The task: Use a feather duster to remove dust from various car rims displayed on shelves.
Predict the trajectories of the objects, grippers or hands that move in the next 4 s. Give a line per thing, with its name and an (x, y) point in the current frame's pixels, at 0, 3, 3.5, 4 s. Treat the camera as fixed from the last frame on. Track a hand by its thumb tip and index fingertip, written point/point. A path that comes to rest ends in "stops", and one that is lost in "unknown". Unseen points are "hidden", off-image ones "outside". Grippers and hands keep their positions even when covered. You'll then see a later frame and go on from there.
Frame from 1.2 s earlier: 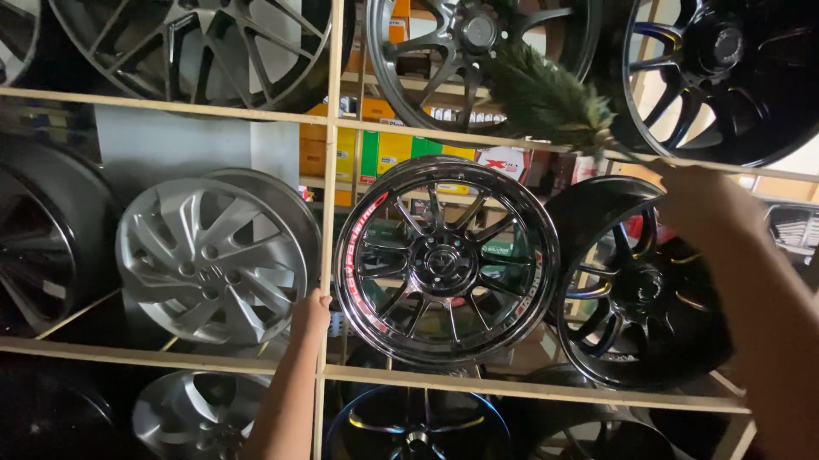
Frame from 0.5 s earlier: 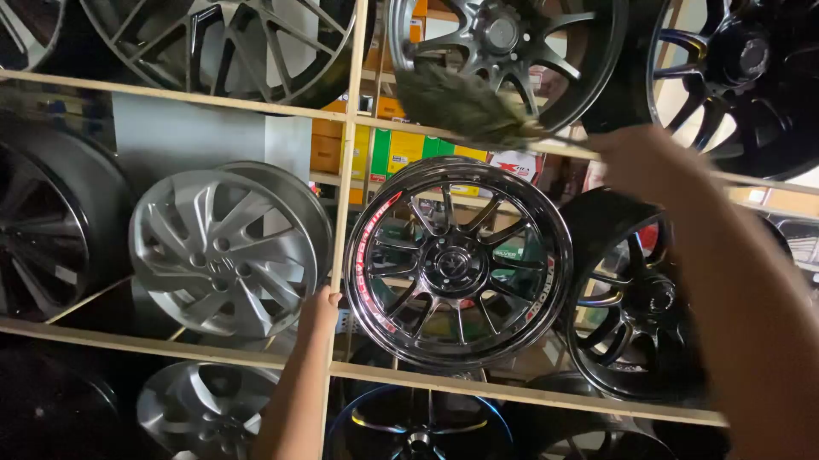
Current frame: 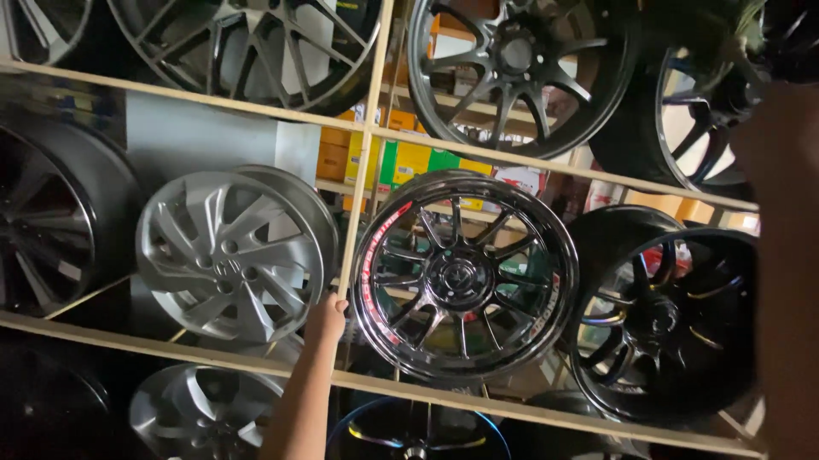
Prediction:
green feather duster: hidden outside outside (284, 337)
left hand: (344, 300)/(340, 301) outside outside outside

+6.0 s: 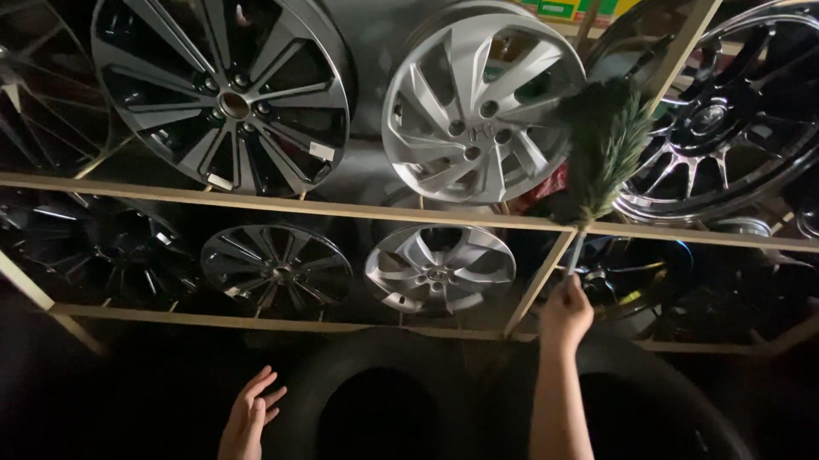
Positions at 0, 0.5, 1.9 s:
green feather duster: (600, 164) (501, 217) (524, 87)
left hand: (259, 392)/(264, 373) (268, 368)/(281, 347) (270, 387)/(278, 368)
right hand: (563, 281)/(562, 273) (525, 319)/(528, 315) (514, 225)/(516, 216)

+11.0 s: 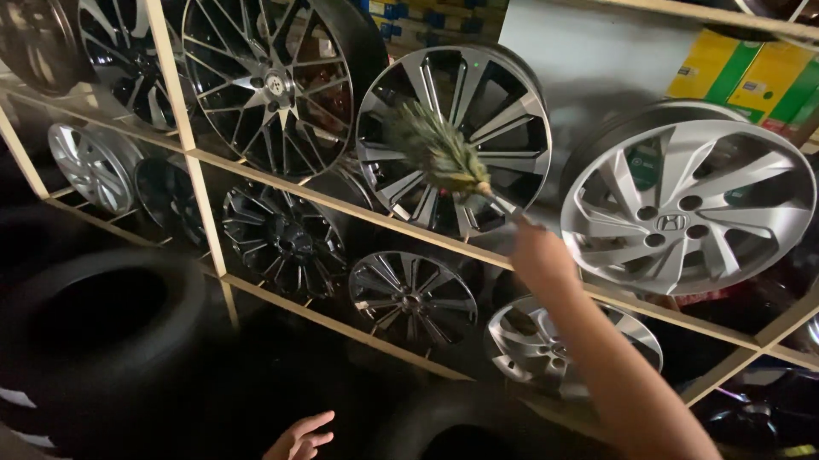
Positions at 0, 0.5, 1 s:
green feather duster: (442, 156) (424, 180) (442, 167)
left hand: (308, 442)/(312, 408) outside/(296, 432) (290, 450)/(301, 426)
right hand: (521, 245)/(524, 225) (524, 276)/(514, 247) (545, 245)/(543, 228)

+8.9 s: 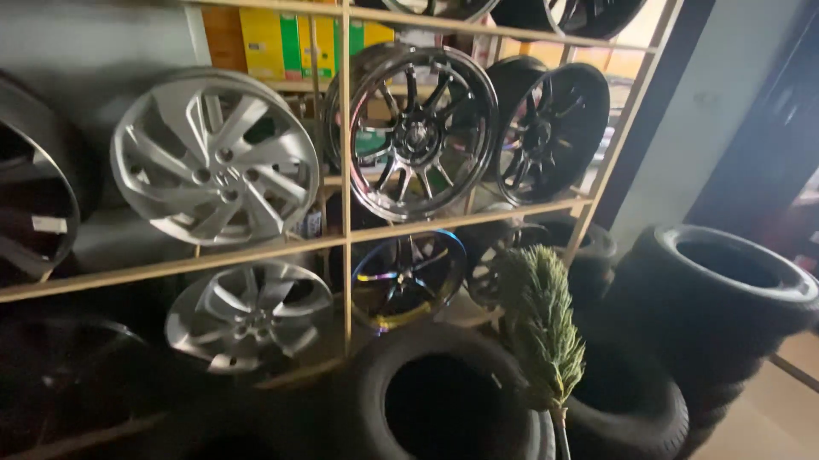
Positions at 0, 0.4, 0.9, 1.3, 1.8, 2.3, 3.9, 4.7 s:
green feather duster: hidden (553, 164) outside outside outside outside outside outside

